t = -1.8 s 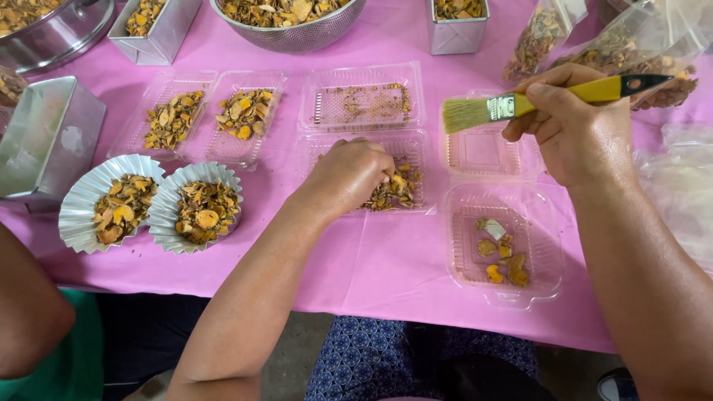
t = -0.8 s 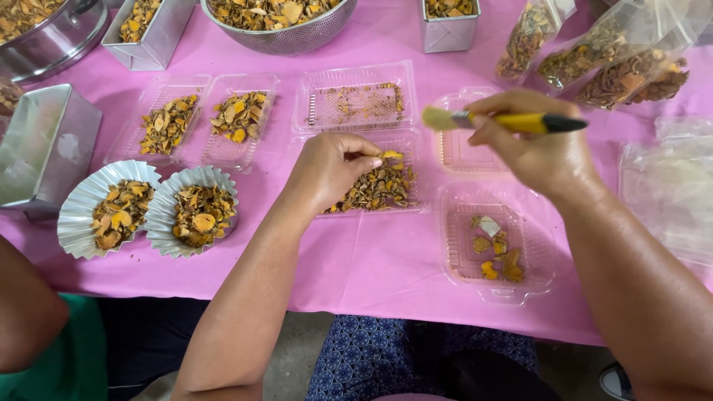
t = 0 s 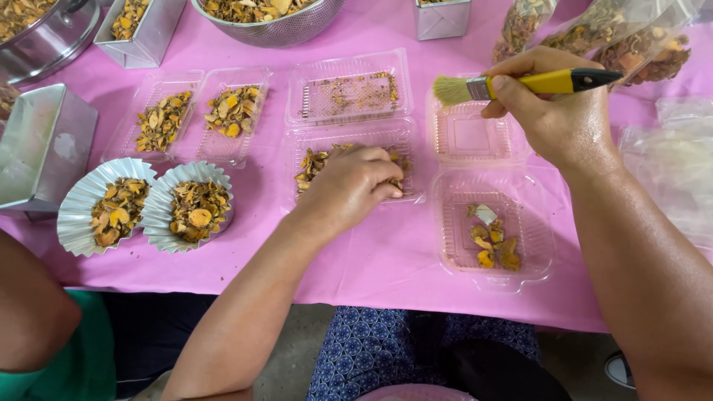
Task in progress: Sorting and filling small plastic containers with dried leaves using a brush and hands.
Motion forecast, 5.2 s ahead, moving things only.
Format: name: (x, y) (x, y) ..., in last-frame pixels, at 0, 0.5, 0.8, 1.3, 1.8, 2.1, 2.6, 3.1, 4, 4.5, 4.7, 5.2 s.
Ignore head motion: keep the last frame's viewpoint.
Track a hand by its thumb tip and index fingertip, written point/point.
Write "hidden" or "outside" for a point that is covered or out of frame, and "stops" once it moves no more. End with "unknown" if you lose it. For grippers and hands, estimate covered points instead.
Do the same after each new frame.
yellow-handled paintbrush: (526, 85) (524, 86) (514, 88) (511, 95) (509, 97) (502, 102) (471, 137) (479, 130) (474, 133) (490, 111) (482, 124) (468, 127)
dried yellow slice: hidden hidden hidden hidden hidden (351, 144) (376, 146) (382, 140) (382, 133) stops
left hand: (399, 193)/(402, 177) (372, 225)/(381, 223) (334, 285)/(344, 279) (340, 185)/(330, 192) (338, 161)/(340, 164) (352, 148)/(352, 147) (371, 148)/(373, 141) (380, 145)/(380, 135) (378, 137)/(380, 129) (380, 136)/(381, 128) (373, 138)/(373, 128) (375, 137)/(375, 126)
right hand: (495, 79)/(489, 77) (496, 82)/(489, 79) (488, 83)/(481, 81) (484, 90)/(480, 89) (481, 92)/(476, 94) (474, 99)/(470, 95) (442, 136)/(434, 127) (450, 127)/(441, 117) (446, 132)/(438, 130) (458, 105)/(450, 93) (457, 122)/(446, 117) (433, 132)/(424, 121)

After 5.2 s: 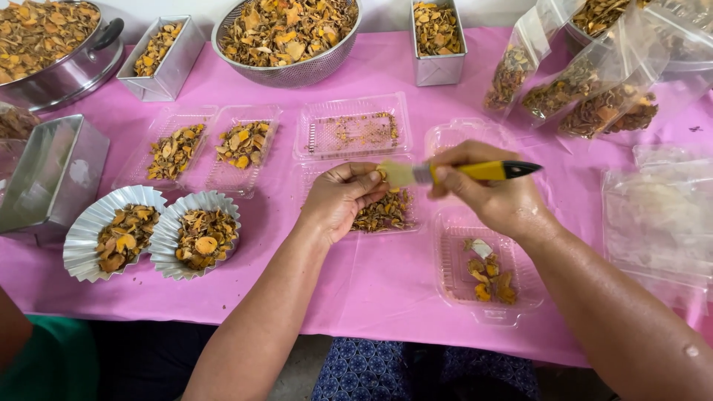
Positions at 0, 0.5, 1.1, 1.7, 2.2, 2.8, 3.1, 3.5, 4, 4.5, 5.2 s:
yellow-handled paintbrush: (462, 172) (472, 164) (504, 135) (500, 140) (497, 141) (495, 143) (495, 144) (494, 145) (492, 147) (490, 149) (456, 178)
dried yellow slice: (382, 172) (382, 175) (482, 251) hidden hidden hidden hidden hidden hidden hidden hidden
dried yellow slice: hidden hidden hidden hidden hidden hidden hidden hidden hidden (340, 169) (377, 168)
left hand: (376, 175)/(376, 166) (383, 178)/(381, 168) (478, 248)/(477, 246) (329, 195)/(372, 184) (305, 203)/(328, 197) (310, 205)/(327, 203) (308, 205)/(330, 201) (340, 193)/(352, 187) (313, 206)/(333, 210) (335, 169)/(344, 176) (380, 174)/(382, 159)
right hand: (430, 175)/(422, 165) (438, 159)/(431, 149) (485, 126)/(481, 131) (479, 133)/(473, 133) (478, 135)/(472, 135) (474, 138)/(469, 137) (473, 138)/(469, 138) (472, 139)/(468, 139) (469, 140)/(467, 140) (467, 144)/(463, 144) (433, 179)/(427, 174)

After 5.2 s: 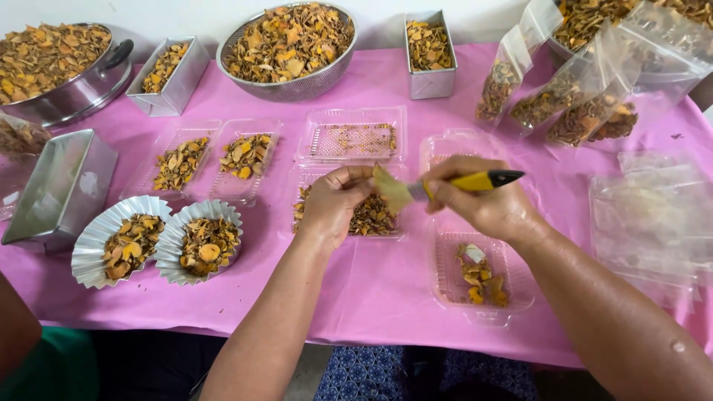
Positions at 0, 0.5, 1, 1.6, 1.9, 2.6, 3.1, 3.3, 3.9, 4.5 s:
yellow-handled paintbrush: (449, 186) (439, 183) (437, 182) (454, 179) (448, 180) (466, 167) (453, 169) (446, 177) (490, 146) (488, 146)
dried yellow slice: (374, 178) (411, 179) (410, 178) (378, 177) (373, 177) hidden hidden hidden (383, 199) (463, 257)
left hand: (378, 184)/(380, 170) (403, 183)/(408, 182) (405, 183)/(407, 181) (372, 174)/(374, 161) (366, 173)/(371, 158) (384, 231)/(390, 225) (364, 202)/(371, 202) (357, 193)/(366, 195) (378, 202)/(377, 198) (338, 194)/(350, 199)
right hand: (427, 187)/(421, 182) (419, 185)/(410, 176) (423, 184)/(413, 181) (430, 182)/(421, 170) (427, 181)/(420, 174) (446, 165)/(437, 162) (437, 163)/(421, 161) (433, 173)/(417, 175) (474, 140)/(465, 138) (470, 139)/(459, 141)

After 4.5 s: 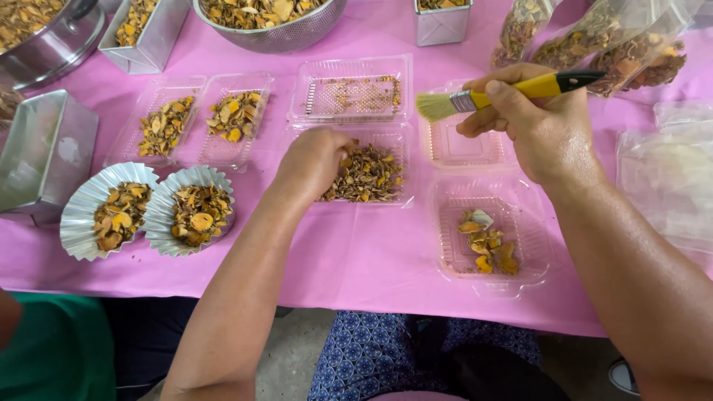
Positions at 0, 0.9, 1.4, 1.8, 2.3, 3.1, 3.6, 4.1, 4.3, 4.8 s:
yellow-handled paintbrush: (508, 94) (437, 161) (458, 138) (502, 99) (478, 122) (482, 102) (473, 138) (474, 123) stops
left hand: (336, 154)/(349, 160) (378, 150)/(376, 126) (373, 149)/(357, 113) (375, 143)/(361, 87) (367, 137)/(359, 92) (471, 286)/(484, 285) (364, 176)/(376, 156) (288, 173)/(303, 167) (297, 174)/(311, 174) (333, 176)/(345, 182)
right hand: (487, 85)/(473, 88) (423, 165)/(409, 173) (443, 139)/(429, 136) (488, 92)/(469, 90) (463, 117)/(447, 119) (468, 103)/(463, 99) (476, 138)/(469, 133) (462, 125)/(456, 113) (463, 123)/(458, 113) (460, 126)/(455, 119)

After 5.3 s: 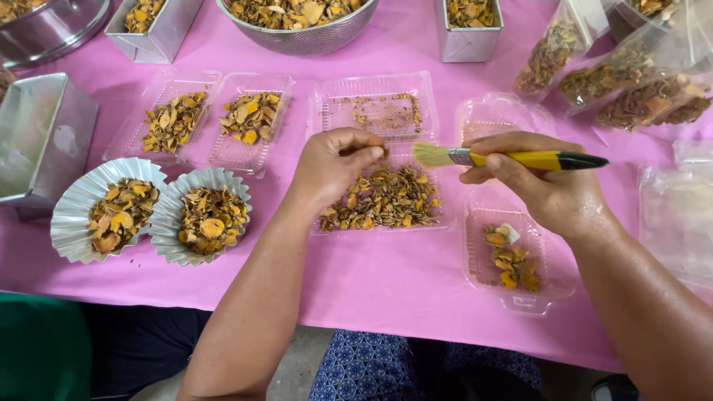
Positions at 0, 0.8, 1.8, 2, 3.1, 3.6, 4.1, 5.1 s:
yellow-handled paintbrush: (508, 158) (477, 137) (452, 142) (425, 159) (465, 168) (425, 202) (577, 133) (551, 152)
dried brownish slice: (384, 150) (387, 149) (399, 161) (404, 166) (391, 154) (396, 173) (471, 208) hidden
left hand: (382, 153)/(385, 148) (380, 154)/(385, 120) (393, 166)/(397, 132) (397, 174)/(412, 140) (393, 156)/(392, 138) (388, 162)/(388, 147) (465, 209)/(475, 203) (402, 200)/(403, 202)
right hand: (490, 161)/(474, 149) (462, 148)/(439, 138) (441, 155)/(423, 145) (423, 171)/(409, 169) (443, 180)/(434, 152) (417, 203)/(405, 192) (561, 119)/(554, 116) (540, 146)/(529, 139)

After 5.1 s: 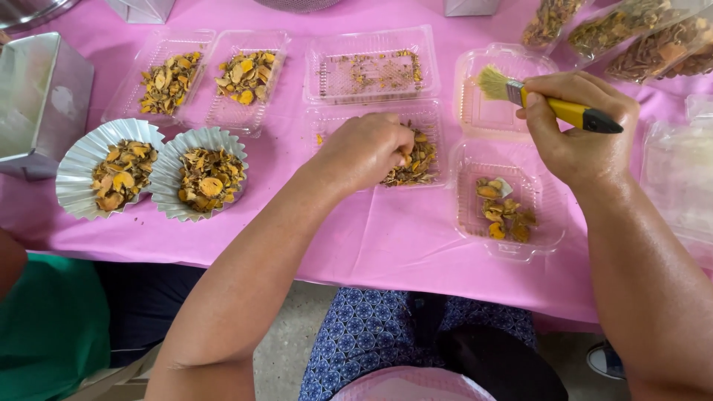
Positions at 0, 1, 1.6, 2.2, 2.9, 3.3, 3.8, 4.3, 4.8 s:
yellow-handled paintbrush: (548, 102) (494, 92) (492, 113) (559, 61) (539, 80) (529, 90) (506, 102) (490, 120) (490, 97)
dried yellow slice: hidden (394, 109) (397, 116) (471, 155) hidden hidden hidden hidden hidden
dried yellow slice: hidden hidden hidden hidden hidden (398, 127) (405, 97) (404, 96) (462, 109)
left hand: (398, 160)/(400, 162) (392, 111)/(394, 110) (393, 113)/(388, 81) (469, 165)/(478, 156) (401, 142)/(404, 136) (389, 125)/(394, 131) (400, 104)/(404, 86) (404, 99)/(411, 47) (450, 117)/(472, 50)
right hand: (538, 96)/(526, 89) (467, 92)/(461, 79) (464, 112)/(455, 99) (533, 49)/(524, 50) (516, 72)/(506, 71) (503, 83)/(496, 80) (482, 104)/(474, 93) (464, 127)/(452, 116) (463, 109)/(457, 98)

